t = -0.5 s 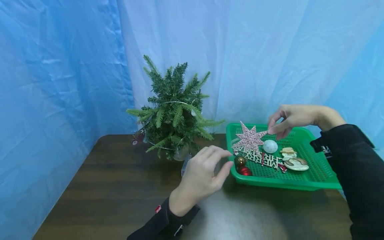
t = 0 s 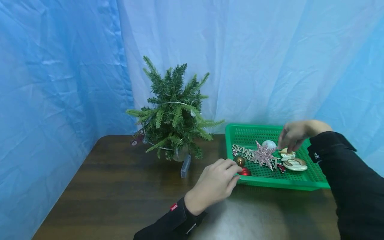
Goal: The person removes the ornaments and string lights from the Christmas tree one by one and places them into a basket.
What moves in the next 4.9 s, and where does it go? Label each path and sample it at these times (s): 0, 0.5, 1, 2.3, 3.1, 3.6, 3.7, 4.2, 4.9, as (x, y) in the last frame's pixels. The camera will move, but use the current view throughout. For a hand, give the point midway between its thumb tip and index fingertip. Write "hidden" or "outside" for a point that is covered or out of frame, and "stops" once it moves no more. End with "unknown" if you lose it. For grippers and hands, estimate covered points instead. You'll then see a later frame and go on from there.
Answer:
pink glitter star ornament: (263, 155) (262, 164) (262, 167) stops
left hand: (239, 173) (237, 175) (237, 177) (236, 177) (228, 164) (196, 150) (189, 147) (137, 135) (126, 121)
right hand: (275, 148) (274, 157) (276, 165) (275, 167) (247, 146) (225, 158) (220, 162) (190, 177) (159, 177)

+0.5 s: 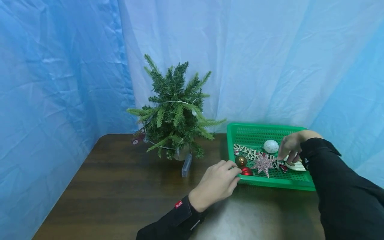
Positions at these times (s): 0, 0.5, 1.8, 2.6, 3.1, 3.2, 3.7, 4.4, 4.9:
left hand: (239, 175) (239, 177) (237, 177) (229, 165) (198, 150) (190, 147) (138, 135) (127, 120) (138, 123)
right hand: (276, 157) (278, 165) (277, 167) (249, 145) (227, 158) (221, 162) (191, 177) (160, 177) (156, 178)

